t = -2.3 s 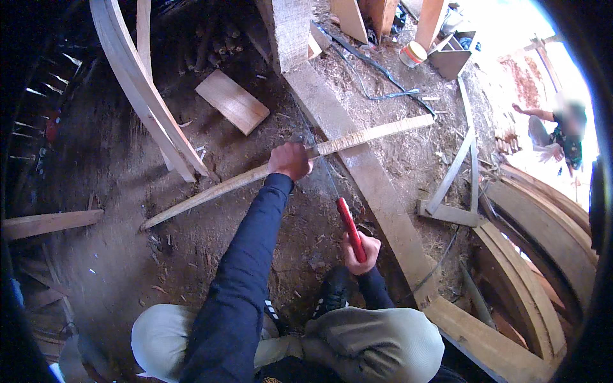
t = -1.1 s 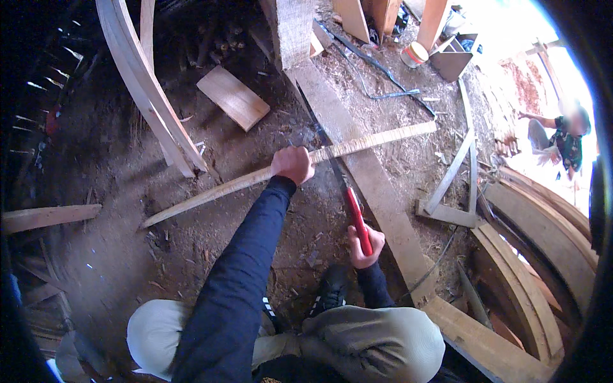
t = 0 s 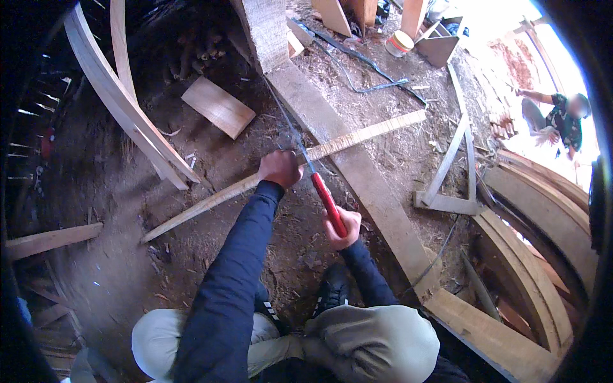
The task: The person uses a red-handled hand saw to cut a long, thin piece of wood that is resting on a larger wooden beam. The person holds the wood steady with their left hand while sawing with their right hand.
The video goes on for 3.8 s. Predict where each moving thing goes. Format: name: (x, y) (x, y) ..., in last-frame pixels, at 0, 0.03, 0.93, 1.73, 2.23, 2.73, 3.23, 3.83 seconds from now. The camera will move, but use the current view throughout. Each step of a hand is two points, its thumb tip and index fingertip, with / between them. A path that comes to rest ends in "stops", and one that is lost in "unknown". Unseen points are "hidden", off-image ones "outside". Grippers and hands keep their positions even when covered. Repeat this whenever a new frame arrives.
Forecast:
red-handled hand saw: (316, 177) (316, 179) (331, 207) (318, 178) (325, 195) (337, 218) (314, 169) (336, 213)
right hand: (325, 224)/(327, 216) (329, 233)/(330, 226) (332, 242)/(336, 238) (327, 230)/(331, 223) (332, 240)/(335, 233) (339, 254)/(341, 248) (324, 222)/(327, 215) (339, 247)/(340, 241)

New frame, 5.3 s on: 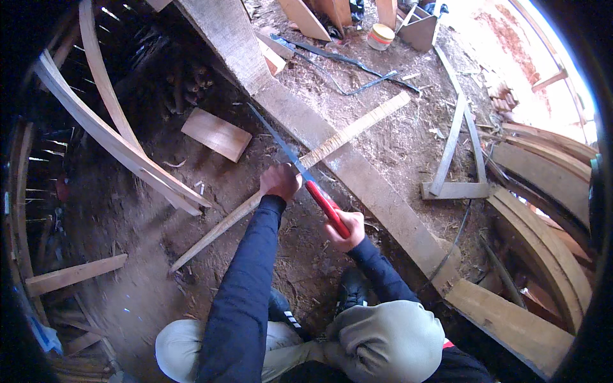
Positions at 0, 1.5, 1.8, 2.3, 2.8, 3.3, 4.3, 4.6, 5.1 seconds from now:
red-handled hand saw: (310, 185) (334, 211) (328, 216) (305, 179) (326, 208) (306, 178) (309, 184) (324, 200) (306, 189)
long thin curved wood strip: (289, 173) (294, 173) (283, 174) (292, 173) (284, 173) (293, 171) (290, 172) (287, 173) (278, 168)
right hand: (329, 232)/(333, 226) (340, 244)/(338, 231) (339, 246)/(337, 230) (330, 227)/(329, 214) (339, 238)/(338, 229) (328, 228)/(329, 216) (332, 233)/(334, 223) (343, 241)/(345, 234) (333, 226)/(340, 221)

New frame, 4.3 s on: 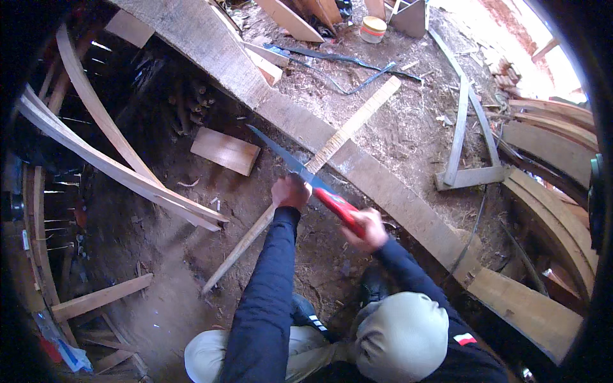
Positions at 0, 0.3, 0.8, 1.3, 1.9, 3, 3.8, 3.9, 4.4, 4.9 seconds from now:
red-handled hand saw: (318, 191) (334, 206) (316, 197) (297, 187) (293, 179) (390, 181) (347, 189) (347, 187) (350, 188) (346, 205)
long thin curved wood strip: (300, 180) (297, 181) (287, 177) (291, 186) (300, 191) (302, 186) (296, 179) stops
left hand: (304, 184)/(294, 184) (302, 186)/(295, 187) (297, 180)/(288, 180) (295, 182)/(290, 184) (301, 182)/(298, 180) (315, 193)/(306, 189) (307, 180)/(297, 177) stops
right hand: (345, 237)/(347, 227) (356, 244)/(359, 237) (345, 230)/(352, 224) (307, 239)/(323, 226) (303, 201)/(308, 200) (414, 247)/(411, 230) (380, 235)/(378, 218) (379, 231)/(377, 215) (379, 230)/(376, 216) (357, 241)/(367, 243)

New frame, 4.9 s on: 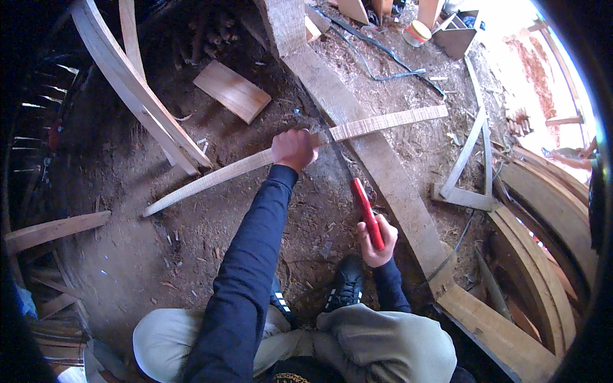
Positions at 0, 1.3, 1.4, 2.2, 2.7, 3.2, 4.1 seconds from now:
red-handled hand saw: (357, 183) (345, 184) (340, 182) (359, 185) (352, 189) (358, 195) (361, 198)
right hand: (359, 224)/(367, 229) (341, 230)/(352, 235) (340, 228)/(349, 233) (359, 227)/(361, 227) (366, 232)/(362, 232) (369, 228)/(364, 237) (361, 236)/(364, 239)

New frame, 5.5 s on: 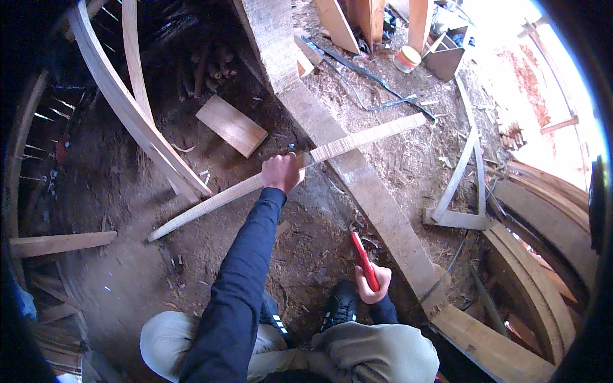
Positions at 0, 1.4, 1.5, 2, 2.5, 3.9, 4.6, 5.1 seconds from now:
red-handled hand saw: (354, 236) (341, 201) (337, 199) (332, 204) (342, 213) (330, 220) (331, 201) (331, 193)
long thin curved wood strip: (292, 165) (298, 179) (293, 177) (294, 180) (293, 172) stops
left hand: (298, 166)/(289, 163) (306, 182)/(298, 177) (306, 182)/(296, 177) (306, 182)/(297, 178) (302, 174)/(295, 169) (299, 176)/(290, 170) (303, 177)/(293, 171) (306, 178)/(295, 172)
right hand: (359, 270)/(362, 277) (348, 240)/(347, 238) (343, 240)/(343, 238) (331, 248)/(339, 252) (340, 261)/(348, 260) (338, 260)/(337, 256) (337, 245)/(339, 244) (337, 240)/(339, 238)

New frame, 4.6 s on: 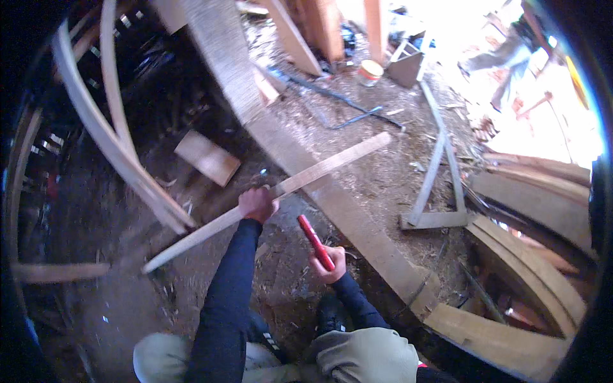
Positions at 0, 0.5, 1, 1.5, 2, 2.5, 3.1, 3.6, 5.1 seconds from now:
red-handled hand saw: (302, 219) (301, 211) (316, 238) (318, 237) (312, 228) (306, 203) (296, 204) (299, 211) (300, 217)
right hand: (313, 260)/(315, 259) (313, 255)/(314, 253) (322, 270)/(324, 270) (325, 274)/(329, 276) (323, 266)/(326, 268) (318, 245)/(324, 248) (311, 249)/(314, 247) (311, 253)/(313, 253) (310, 256)/(313, 253)

